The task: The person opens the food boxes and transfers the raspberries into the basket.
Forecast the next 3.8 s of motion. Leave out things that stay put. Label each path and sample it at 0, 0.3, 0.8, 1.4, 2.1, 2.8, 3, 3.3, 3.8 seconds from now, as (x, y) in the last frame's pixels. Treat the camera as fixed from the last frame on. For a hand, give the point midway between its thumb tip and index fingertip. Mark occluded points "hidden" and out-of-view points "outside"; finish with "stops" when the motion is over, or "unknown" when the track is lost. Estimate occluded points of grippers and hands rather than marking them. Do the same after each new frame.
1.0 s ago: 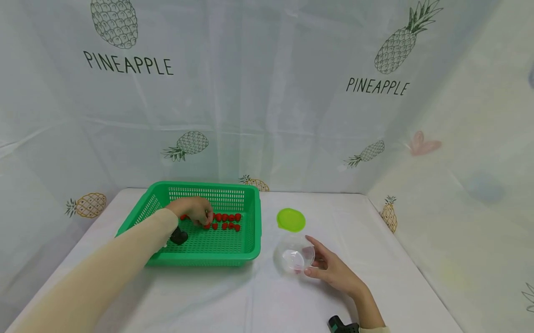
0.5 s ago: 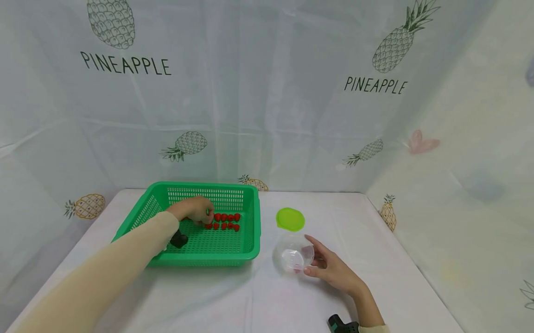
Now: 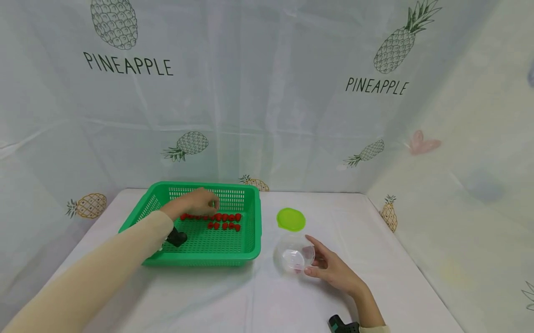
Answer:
left hand: (216, 214) (237, 215) (278, 231) (298, 253) (300, 264) (304, 269) (303, 269) (303, 268) (303, 250)

